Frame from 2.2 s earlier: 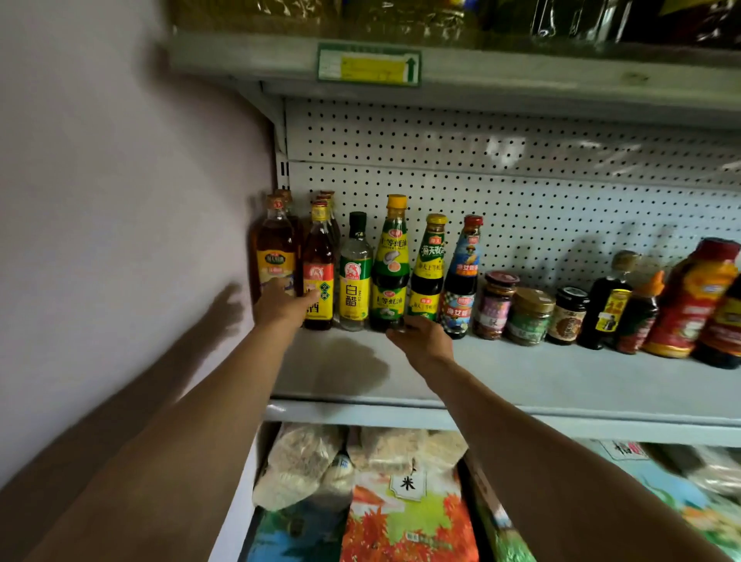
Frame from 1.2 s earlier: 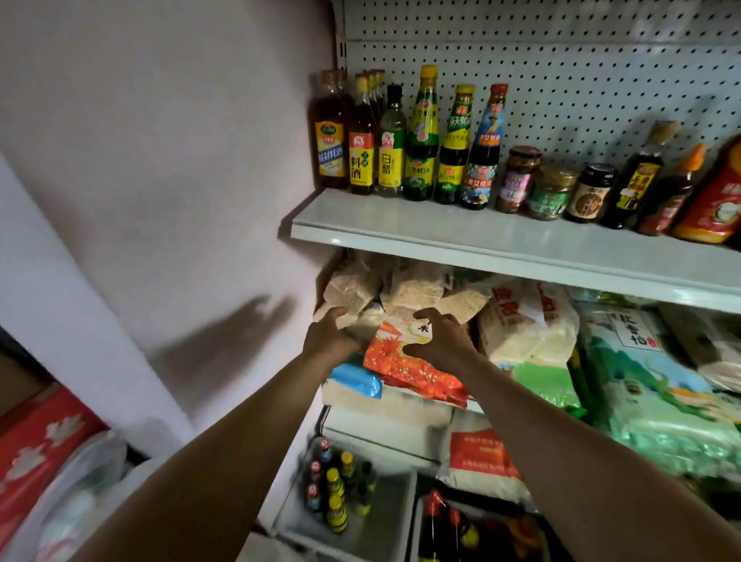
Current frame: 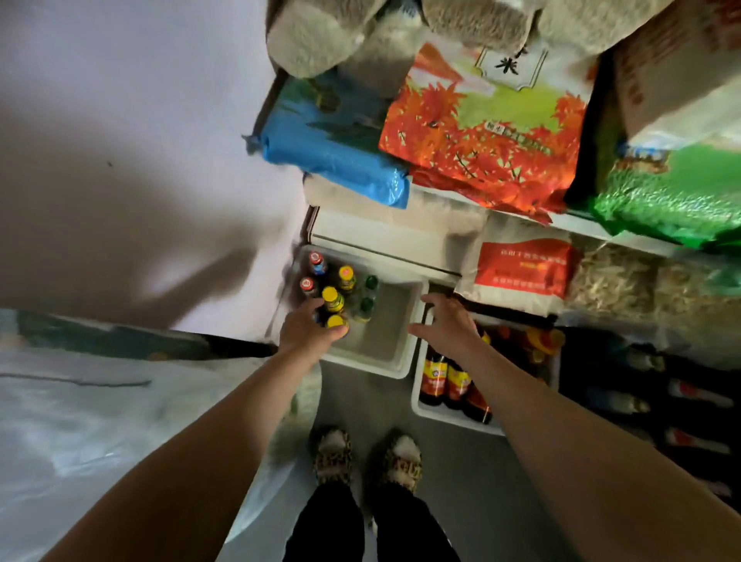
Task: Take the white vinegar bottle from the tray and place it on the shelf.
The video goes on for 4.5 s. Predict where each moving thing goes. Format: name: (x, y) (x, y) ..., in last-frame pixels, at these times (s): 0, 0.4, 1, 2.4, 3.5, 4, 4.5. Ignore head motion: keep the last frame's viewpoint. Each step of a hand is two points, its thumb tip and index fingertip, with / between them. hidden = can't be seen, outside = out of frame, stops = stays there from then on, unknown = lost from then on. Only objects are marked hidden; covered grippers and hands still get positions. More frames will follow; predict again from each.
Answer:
white vinegar bottle with yellow label: (365, 309) (365, 309) (370, 317) (418, 306) (429, 309) (473, 338) outside
white vinegar bottle with yellow label: (370, 289) (370, 289) (370, 289) (372, 291) (385, 305) (408, 321) hidden
left hand: (350, 328)/(327, 305) (377, 321)/(360, 307) (378, 309)/(370, 303) (381, 293)/(363, 276) (396, 307)/(382, 294) (418, 310)/(409, 296) unknown
right hand: (406, 326)/(422, 299) (392, 315)/(397, 308) (382, 327)/(385, 308) (412, 332)/(412, 317) (417, 333)/(419, 321) (461, 380)/(453, 354) outside/(718, 294)

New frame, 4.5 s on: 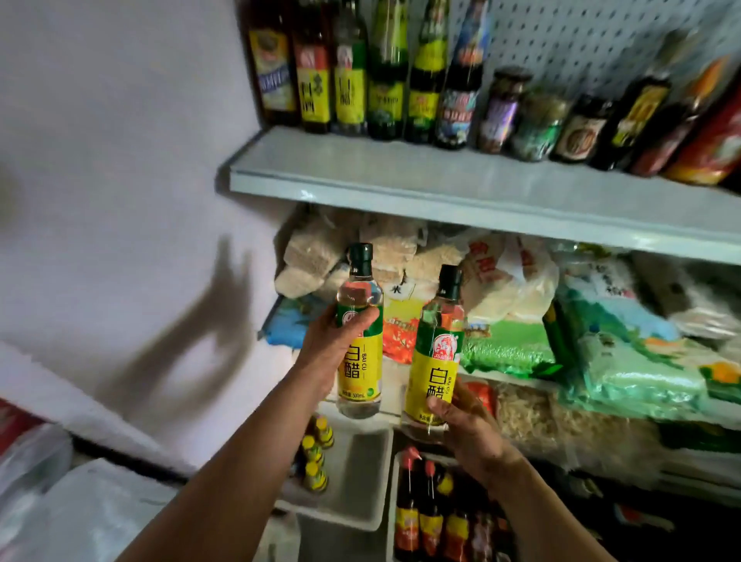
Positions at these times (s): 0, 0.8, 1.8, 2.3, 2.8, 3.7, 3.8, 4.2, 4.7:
white vinegar bottle with yellow label: (437, 359) (440, 124) (363, 104) (348, 97) (344, 96) (346, 87) stops
white vinegar bottle with yellow label: (360, 334) (321, 35) outside outside outside hidden hidden hidden hidden
white vinegar bottle with yellow label: (350, 72) (350, 72) (350, 72) (350, 72) (350, 72) outside outside outside outside
left hand: (381, 316)/(370, 304) (357, 39)/(335, 42) (318, 48)/(309, 42) (342, 46)/(333, 20) (338, 47)/(332, 25) (345, 42)/outside (344, 46)/outside (342, 61)/outside (343, 60)/outside
right hand: (423, 414)/(417, 383) (409, 160)/(421, 145) (337, 145)/(351, 127) (336, 139)/(354, 129) (332, 136)/(353, 127) (337, 127)/(357, 119) (337, 127)/(358, 119) (340, 125)/(357, 114) (343, 123)/(361, 112)

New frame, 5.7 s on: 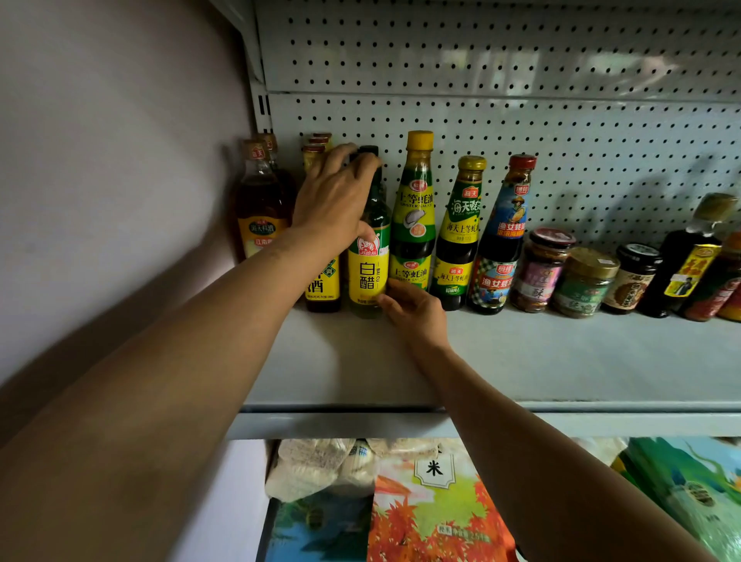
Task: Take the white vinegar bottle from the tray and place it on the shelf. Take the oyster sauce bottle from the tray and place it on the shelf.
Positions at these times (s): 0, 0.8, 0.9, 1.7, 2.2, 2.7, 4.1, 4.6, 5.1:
left hand: (373, 234)/(371, 157) (369, 233)/(372, 150) (370, 234)/(372, 147) (444, 485)/(412, 419) outside outside outside outside outside
right hand: (380, 300)/(387, 285) (378, 305)/(386, 291) (384, 309)/(395, 292) (515, 473)/(506, 400) outside outside outside outside outside

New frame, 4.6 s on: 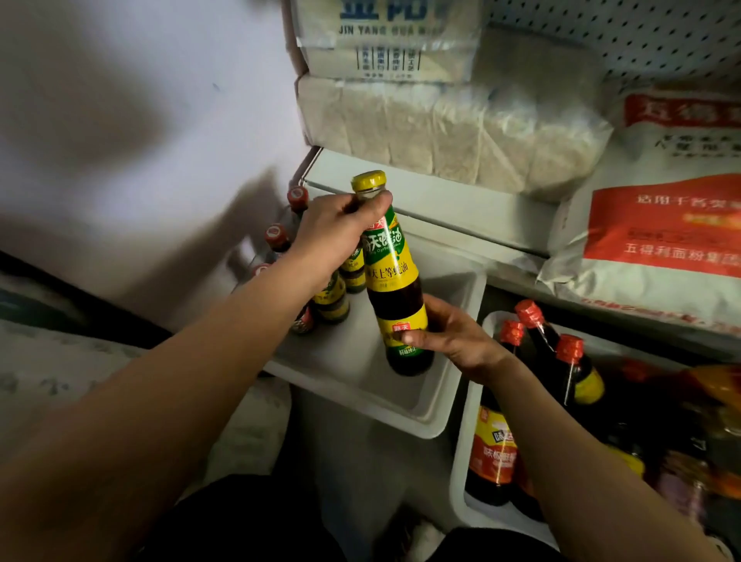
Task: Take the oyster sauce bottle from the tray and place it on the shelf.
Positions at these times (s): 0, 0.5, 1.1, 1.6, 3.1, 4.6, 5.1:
yellow-capped oyster sauce bottle: (394, 278) (405, 278) (410, 283) (413, 278) (426, 281) hidden hidden
yellow-capped oyster sauce bottle: (330, 295) (330, 295) (324, 281) (333, 282) (354, 302) hidden hidden
left hand: (390, 196)/(383, 218) (296, 243)/(280, 255) (344, 282)/(318, 257) (350, 293)/(326, 269) (369, 317)/(354, 288) unknown
right hand: (404, 342)/(397, 302) (404, 330)/(398, 304) (407, 330)/(404, 310) (413, 325)/(407, 308) (415, 318)/(414, 313) unknown

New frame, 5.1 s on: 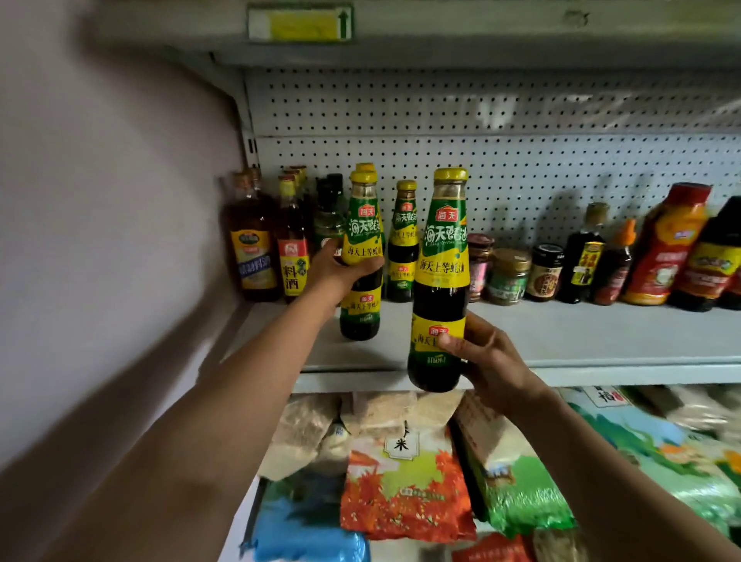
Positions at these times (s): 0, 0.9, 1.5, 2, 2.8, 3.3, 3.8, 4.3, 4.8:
yellow-capped oyster sauce bottle: (441, 284) (407, 277) (376, 272) (373, 270) (371, 264) (371, 258) (368, 250) stops
yellow-capped oyster sauce bottle: (362, 258) (368, 252) (356, 234) (356, 234) (369, 177) hidden hidden hidden hidden
left hand: (384, 259)/(358, 243) (383, 254)/(361, 245) (380, 241)/(362, 209) (381, 228)/(361, 169) (370, 242)/(368, 173) (372, 236)/(372, 168) (371, 228)/(367, 165) (371, 223)/(366, 160) (367, 222)/(364, 160)
right hand: (440, 340)/(430, 316) (394, 321)/(396, 297) (374, 321)/(379, 302) (371, 320)/(378, 298) (370, 311)/(377, 288) (370, 302)/(375, 282) (366, 292)/(376, 275) stops

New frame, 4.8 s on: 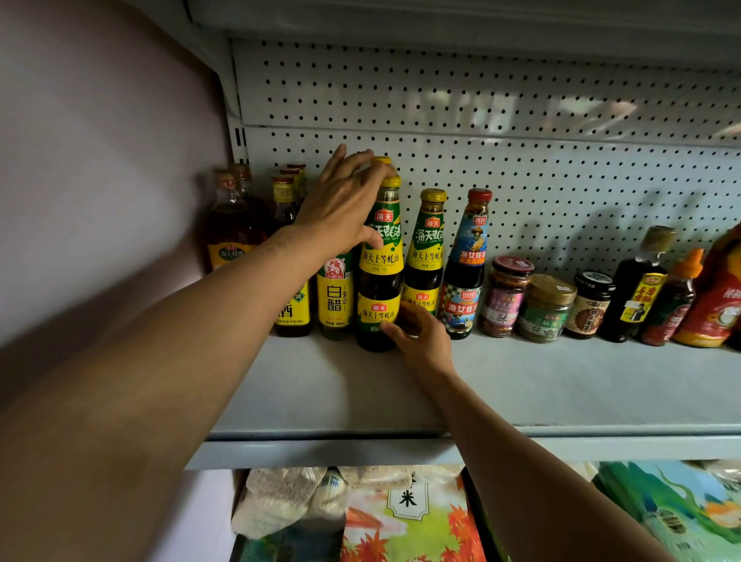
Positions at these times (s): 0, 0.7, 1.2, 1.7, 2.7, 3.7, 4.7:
left hand: (386, 242)/(386, 161) (381, 246)/(384, 165) (385, 283)/(367, 203) outside/(390, 481) outside outside outside
right hand: (382, 325)/(395, 305) (383, 326)/(397, 306) (436, 346)/(450, 322) (508, 529)/(500, 451) outside outside outside

